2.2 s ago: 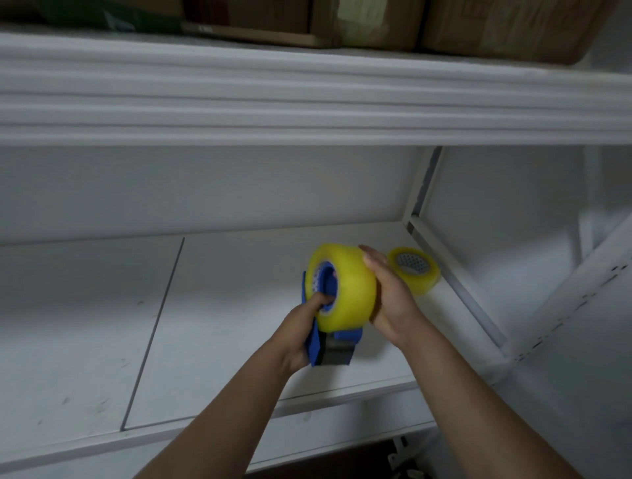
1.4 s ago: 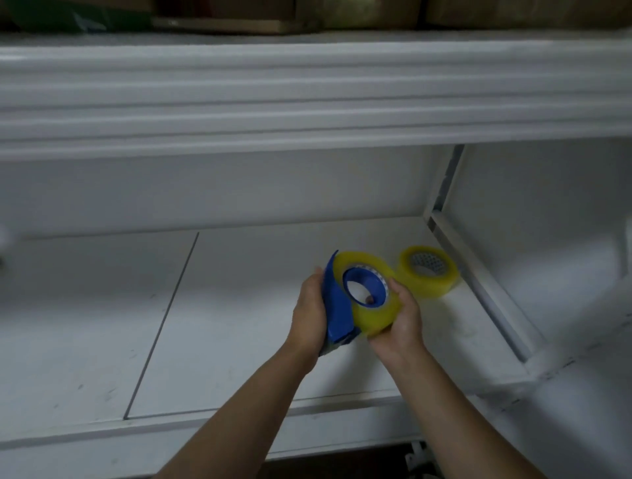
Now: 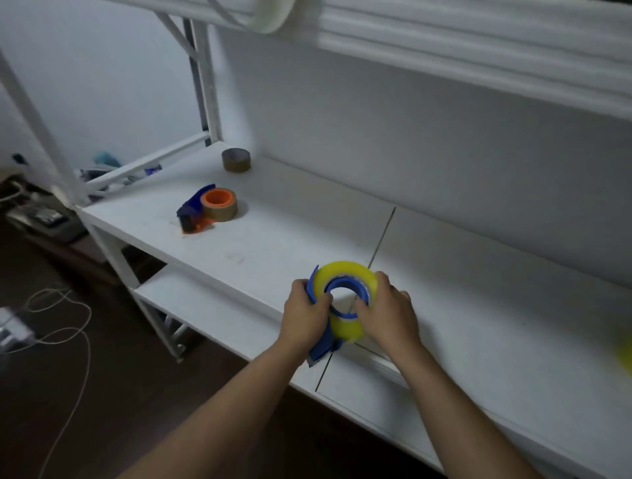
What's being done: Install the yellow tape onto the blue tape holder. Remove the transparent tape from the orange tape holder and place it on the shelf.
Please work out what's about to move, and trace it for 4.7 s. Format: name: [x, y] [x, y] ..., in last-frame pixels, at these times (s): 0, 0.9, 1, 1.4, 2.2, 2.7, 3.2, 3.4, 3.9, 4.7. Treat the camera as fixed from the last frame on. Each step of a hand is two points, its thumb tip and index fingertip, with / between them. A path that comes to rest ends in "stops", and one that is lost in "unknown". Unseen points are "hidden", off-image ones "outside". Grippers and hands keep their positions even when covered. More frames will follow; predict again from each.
yellow tape roll: [345, 299] [266, 229] [270, 223] [233, 203] [198, 180] [177, 171] [160, 188] [159, 190] [155, 183] [153, 183]
blue tape dispenser: [322, 326] [239, 245] [243, 238] [197, 212] [165, 185] [143, 174] [137, 183] [142, 181] [134, 170] [121, 180]
left hand: [328, 292]/[320, 289] [248, 214]/[248, 211] [253, 208]/[253, 205] [210, 184]/[205, 176] [175, 159]/[171, 154] [155, 153]/[154, 149] [136, 174]/[146, 162] [133, 179]/[144, 161] [135, 187]/[153, 184] [158, 188]/[177, 181]
right hand: [362, 295]/[375, 275] [279, 218]/[292, 219] [283, 213]/[297, 215] [238, 194]/[256, 198] [204, 170]/[220, 174] [178, 163]/[192, 163] [164, 182]/[175, 184] [163, 183]/[175, 188] [136, 183]/[159, 180] [192, 190]/[200, 197]

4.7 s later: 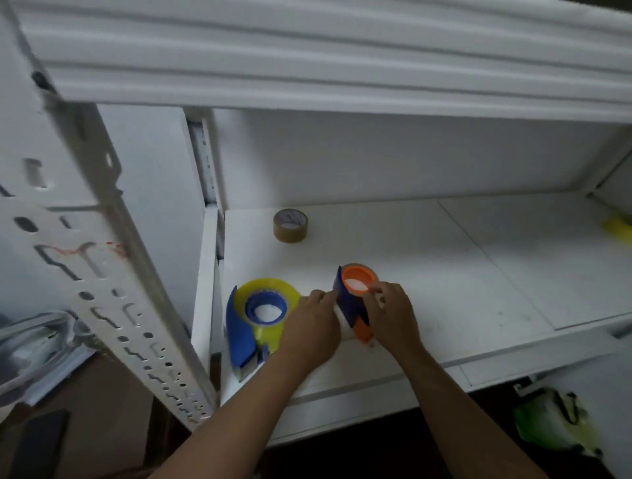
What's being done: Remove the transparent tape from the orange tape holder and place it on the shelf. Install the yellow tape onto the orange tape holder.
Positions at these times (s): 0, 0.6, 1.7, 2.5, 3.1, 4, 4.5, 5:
orange tape dispenser with navy guard: [354, 302] [359, 317] [353, 320] [357, 321] [365, 314] stops
brownish transparent tape roll: [358, 281] [376, 297] [376, 303] [376, 305] [404, 273] [371, 263] [332, 233] [332, 233]
left hand: [330, 314]/[338, 291] [357, 294]/[355, 304] [358, 291]/[347, 297] [363, 291]/[354, 298] stops
right hand: [370, 291]/[369, 292] [392, 306]/[384, 306] [374, 329]/[371, 310] [372, 324]/[388, 276] [394, 283]/[423, 254] [388, 268]/[388, 266] [361, 265]/[359, 258] [386, 299]/[392, 295]

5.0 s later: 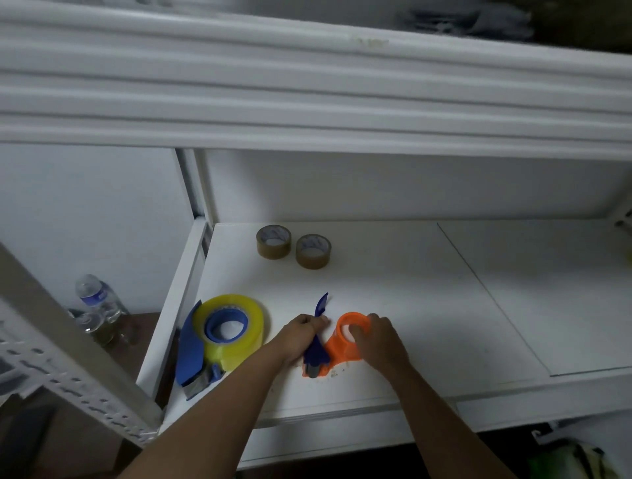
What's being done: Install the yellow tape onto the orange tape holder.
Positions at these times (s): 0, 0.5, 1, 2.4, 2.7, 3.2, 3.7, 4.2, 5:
orange tape dispenser with navy guard: [335, 343] [331, 347] [355, 361] outside outside outside outside outside outside
left hand: [328, 316]/[323, 326] [323, 317]/[323, 342] [345, 337]/[344, 359] outside outside outside outside outside outside
right hand: [357, 325]/[367, 320] [365, 324]/[371, 315] [397, 357]/[407, 345] outside outside outside outside outside outside

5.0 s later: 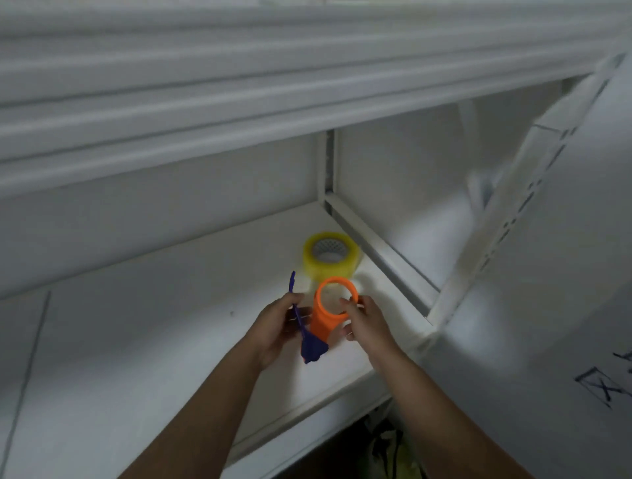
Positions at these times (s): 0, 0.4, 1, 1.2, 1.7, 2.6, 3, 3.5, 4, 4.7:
orange tape dispenser with navy guard: [322, 316] [320, 322] [312, 318] [312, 318] [316, 319] [318, 319] [301, 320] [310, 298] [310, 298] [301, 317]
yellow tape roll: [331, 256] [331, 256] [335, 260] [344, 267] [355, 269] [352, 272] [346, 286] [354, 266] [332, 268] [331, 258]
left hand: [303, 299]/[308, 306] [289, 311]/[295, 320] [280, 310]/[288, 326] [280, 311]/[289, 327] [281, 311]/[291, 328] [285, 308]/[296, 322] [275, 298]/[276, 325] [349, 297]/[341, 295] [319, 293]/[319, 302] [283, 313]/[267, 315]
right hand: [343, 299]/[344, 301] [333, 300]/[335, 300] [340, 285]/[338, 262] [337, 294]/[342, 271] [350, 255]/[354, 262] [376, 242]/[352, 254] [370, 249]/[351, 259] [383, 240]/[359, 243] [358, 252]/[344, 259] [353, 254]/[343, 257]

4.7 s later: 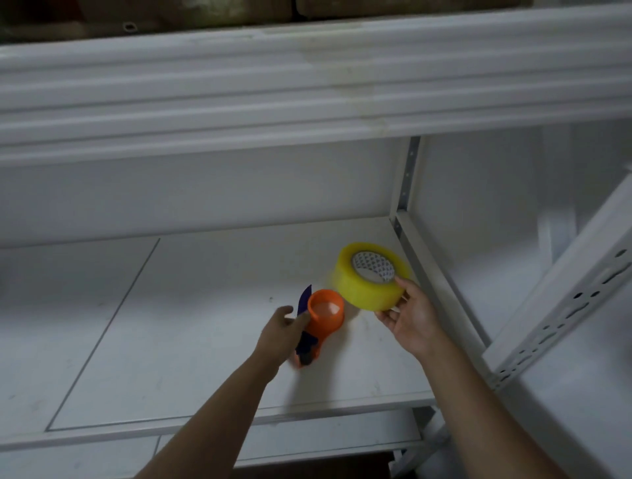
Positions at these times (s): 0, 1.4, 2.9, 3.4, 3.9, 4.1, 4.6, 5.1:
orange tape dispenser with navy guard: [318, 322] [302, 338] [301, 319] stops
yellow tape roll: [372, 276] [336, 318] stops
left hand: [307, 314]/[295, 310] [290, 309]/[295, 310] [275, 296]/[284, 295] [285, 343]/[293, 342] [298, 328]/[298, 339] [296, 328]/[296, 339] [290, 331]/[292, 334] [288, 333]/[293, 333]
right hand: [391, 277]/[382, 277] [356, 309]/[349, 314] [309, 343]/[327, 328] [307, 340]/[324, 325] [310, 344]/[325, 324] [306, 341]/[310, 323] [304, 336]/[303, 319] [303, 336]/[301, 323]

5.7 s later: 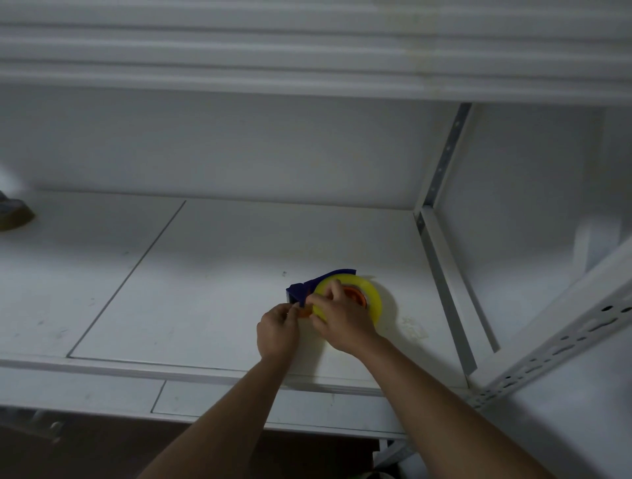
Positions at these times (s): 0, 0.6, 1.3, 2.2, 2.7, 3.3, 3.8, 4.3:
yellow tape roll: [347, 301] [345, 300] [345, 300] [344, 301] [341, 301] [340, 302] [334, 305] [338, 311]
left hand: [293, 305]/[300, 312] [295, 314]/[296, 317] [303, 308]/[289, 319] [287, 307]/[288, 318] [285, 310]/[288, 317] [273, 306]/[273, 312] [259, 297]/[260, 307] [255, 296]/[257, 306]
right hand: [312, 313]/[310, 302] [310, 315]/[307, 302] [311, 315]/[318, 288] [316, 325]/[318, 297] [312, 324]/[334, 310] [321, 332]/[335, 320] [308, 339]/[327, 326] [315, 346]/[330, 331]

